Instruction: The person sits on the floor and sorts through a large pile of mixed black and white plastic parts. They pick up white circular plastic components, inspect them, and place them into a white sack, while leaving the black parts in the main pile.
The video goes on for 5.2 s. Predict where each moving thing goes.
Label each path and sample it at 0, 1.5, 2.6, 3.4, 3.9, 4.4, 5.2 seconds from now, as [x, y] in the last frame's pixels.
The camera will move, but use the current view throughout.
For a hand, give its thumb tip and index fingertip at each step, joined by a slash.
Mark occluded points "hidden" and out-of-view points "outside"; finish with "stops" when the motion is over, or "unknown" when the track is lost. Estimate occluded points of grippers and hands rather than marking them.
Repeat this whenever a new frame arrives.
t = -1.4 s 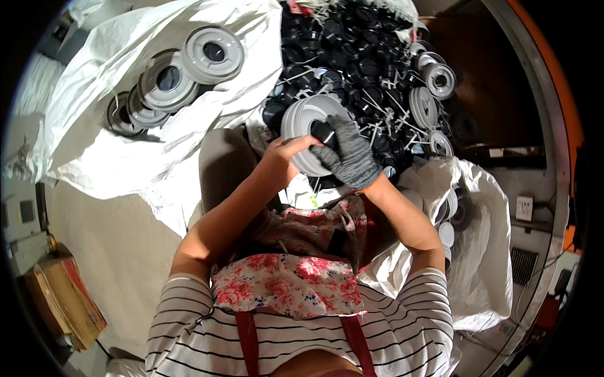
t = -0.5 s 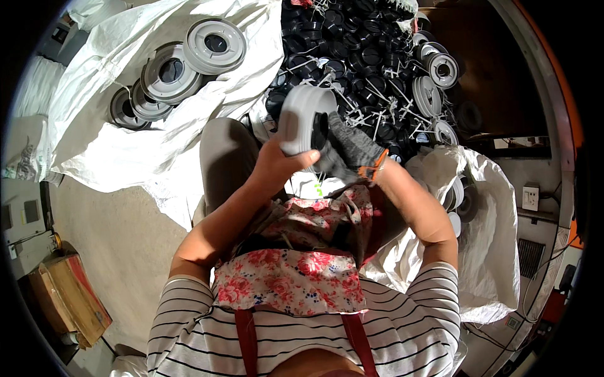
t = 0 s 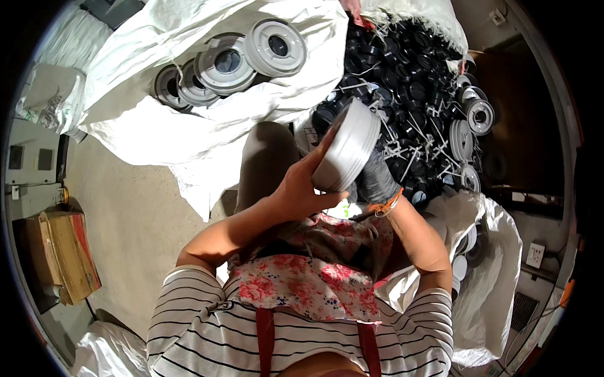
large white woven sack: [208, 108] [208, 108] [189, 48] [229, 26] [232, 63] [244, 57] [253, 51]
grey round plastic lid: [346, 146] [274, 50] hidden hidden hidden hidden hidden
grey lid with black cap: [226, 63] [196, 83] hidden hidden hidden hidden hidden
left hand: [338, 192]/[326, 133] [219, 102]/[188, 70] [114, 33]/[119, 31] [175, 50]/[180, 47] [147, 210]/[145, 200] [145, 17]/outside outside
right hand: [350, 147]/[339, 135] [277, 48]/[271, 43] outside [299, 17]/outside [280, 6]/outside outside [380, 101]/[373, 93]

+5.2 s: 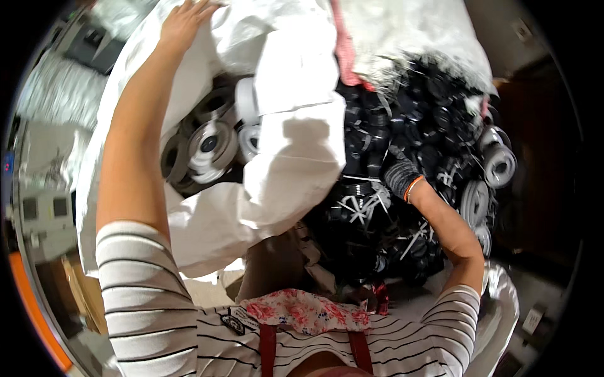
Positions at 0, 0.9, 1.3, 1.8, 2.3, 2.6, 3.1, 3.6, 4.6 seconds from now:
large white woven sack: [222, 137] [227, 103] stops
grey round plastic lid: [475, 203] [444, 171] [391, 160] [375, 157] [376, 173] [385, 167] [383, 148] [360, 147] [383, 154]
grey round plastic lid: [500, 167] [500, 167] [489, 151] [475, 154] [421, 238] stops
grey round plastic lid: hidden [485, 130] [485, 130] [485, 130] [485, 130] [477, 128] [434, 184] [377, 192] [377, 192]
grey round plastic lid: hidden [478, 109] [478, 109] [478, 109] [478, 109] [478, 109] [478, 109] [473, 108] [394, 242]
grey round plastic lid: hidden [520, 167] [520, 167] [520, 167] [520, 167] [520, 167] [520, 167] [520, 167] [415, 154]
left hand: [186, 28]/[203, 13] [382, 205]/[375, 170] [365, 183]/[352, 165] [333, 157]/[323, 140] [333, 159]/[319, 152] [345, 157]/[333, 148] [347, 167]/[333, 153] [335, 173]/[318, 156] [347, 163]/[333, 148]
right hand: [372, 174]/[364, 162] [444, 193]/[457, 176] [491, 162]/[495, 172] [476, 166]/[472, 164] [491, 151]/[495, 150] [482, 142]/[489, 141] [469, 154]/[466, 153] [482, 123]/[487, 129] [483, 225]/[496, 201]

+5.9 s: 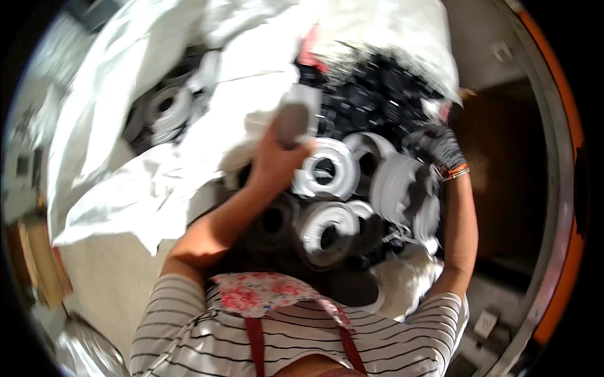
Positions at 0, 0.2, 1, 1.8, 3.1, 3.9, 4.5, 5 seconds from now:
grey round plastic lid: [298, 115] [304, 117] [245, 156] [238, 216] [219, 196] [138, 65] hidden hidden
grey round plastic lid: [370, 158] [370, 158] [370, 158] [370, 158] [370, 158] [370, 158] [294, 170] [286, 175]
grey round plastic lid: [396, 188] [409, 190] stops
black screw cap: hidden hidden [355, 162] [251, 219] [232, 203] [138, 65] hidden hidden
black screw cap: hidden hidden hidden hidden hidden hidden [356, 179] [345, 201]
left hand: [313, 144]/[290, 114] [320, 150]/[295, 108] [252, 174]/[249, 148] [220, 223]/[227, 226] [217, 225]/[223, 187] [293, 208]/[325, 194] [277, 207]/[303, 173] [288, 180]/[296, 171]
right hand: [411, 140]/[411, 137] [381, 79]/[400, 71] [348, 175]/[367, 153] [241, 237]/[256, 195] [216, 205]/[229, 184] [358, 186]/[367, 186] [350, 193]/[355, 188] [329, 224]/[343, 220]

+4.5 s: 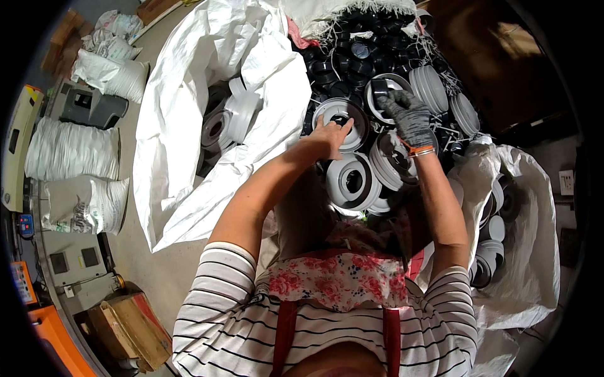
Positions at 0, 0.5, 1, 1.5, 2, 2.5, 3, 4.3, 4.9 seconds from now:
grey round plastic lid: [340, 124] [336, 125] [324, 138] [324, 138] [290, 109] [203, 99] [245, 108] stops
grey round plastic lid: [389, 97] [389, 97] [389, 97] [389, 97] [389, 97] [385, 95] [306, 109] [276, 130] [237, 98]
black screw cap: [380, 90] [381, 104] [330, 138] [330, 140] [264, 116] [202, 99] [246, 104] [246, 104] hidden
left hand: [343, 158]/[347, 122] [338, 121]/[340, 117] [308, 139]/[315, 137] [317, 150]/[322, 140] [306, 141]/[284, 102] [323, 131]/[316, 114] [295, 116]/[301, 114] [288, 154]/[278, 133] [258, 137]/[263, 119]
right hand: [381, 100]/[384, 98] [380, 124]/[388, 118] [323, 153]/[337, 117] [324, 150]/[327, 126] [329, 134]/[328, 126] [402, 87]/[403, 83] [335, 104]/[340, 82] [289, 152]/[292, 129] [288, 129]/[290, 128]

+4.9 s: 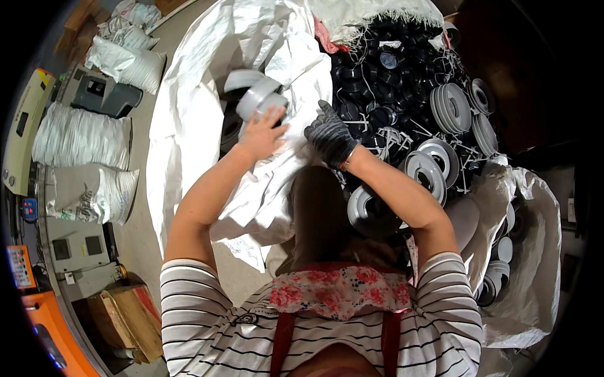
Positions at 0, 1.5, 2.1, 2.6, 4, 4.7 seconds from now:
grey round plastic lid: [375, 209] [375, 209] [375, 209] [375, 209] [368, 196] [340, 166]
grey round plastic lid: [422, 179] [381, 176] [361, 151] [380, 192] [290, 168] [290, 168]
black screw cap: hidden [384, 119] [358, 142] [357, 177] [243, 135] [243, 135]
left hand: [279, 142]/[286, 124] [353, 164]/[360, 159] [353, 160]/[357, 155] [356, 188]/[357, 173] [359, 212]/[351, 170] [350, 190]/[346, 174]
right hand: [313, 137]/[314, 137] [397, 126]/[397, 117] [373, 159]/[375, 136] [368, 198]/[371, 163] [375, 185]/[387, 163] [389, 133]/[391, 127]

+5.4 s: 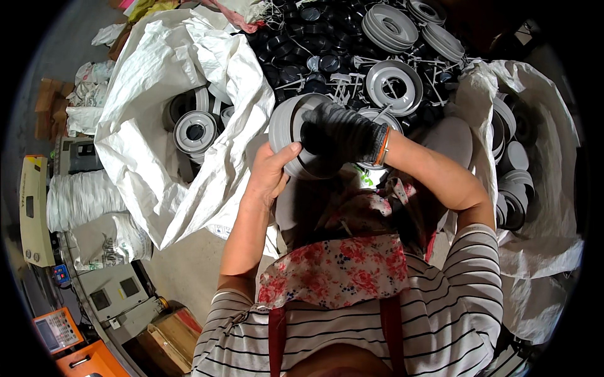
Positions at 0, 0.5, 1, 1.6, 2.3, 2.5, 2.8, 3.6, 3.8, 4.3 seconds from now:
grey round plastic lid: [306, 136] [289, 125] [193, 116] [205, 107] stops
grey round plastic lid: [394, 88] [394, 88] [375, 72] [268, 89] [307, 112] [305, 117] [307, 123] [198, 93] [179, 112] [183, 116]
grey round plastic lid: [390, 27] [390, 27] [390, 27] [390, 27] [390, 27] [390, 27] [390, 27] [390, 27] [389, 24] [323, 69]
black screw cap: [315, 136] [252, 124] [193, 117] [204, 107] stops
black screw cap: hidden hidden hidden [350, 103] [320, 109] [316, 118] [317, 124] [241, 116] [226, 116] [183, 116]
left hand: [299, 144]/[302, 134] [311, 166]/[289, 132] [290, 121]/[282, 105] [290, 109]/[271, 100] [309, 127]/[309, 122] [292, 131]/[304, 125] [296, 129]/[304, 121] [237, 108]/[182, 104] [208, 108]/[183, 98] [300, 95]/[306, 91]
right hand: [315, 154]/[312, 125] [305, 121]/[301, 138] [357, 93]/[357, 90] [354, 107]/[353, 99] [318, 108]/[319, 94] [309, 133]/[316, 120] [316, 133]/[310, 112] [324, 68]/[332, 59] [368, 30]/[385, 13] [328, 109]/[331, 67]

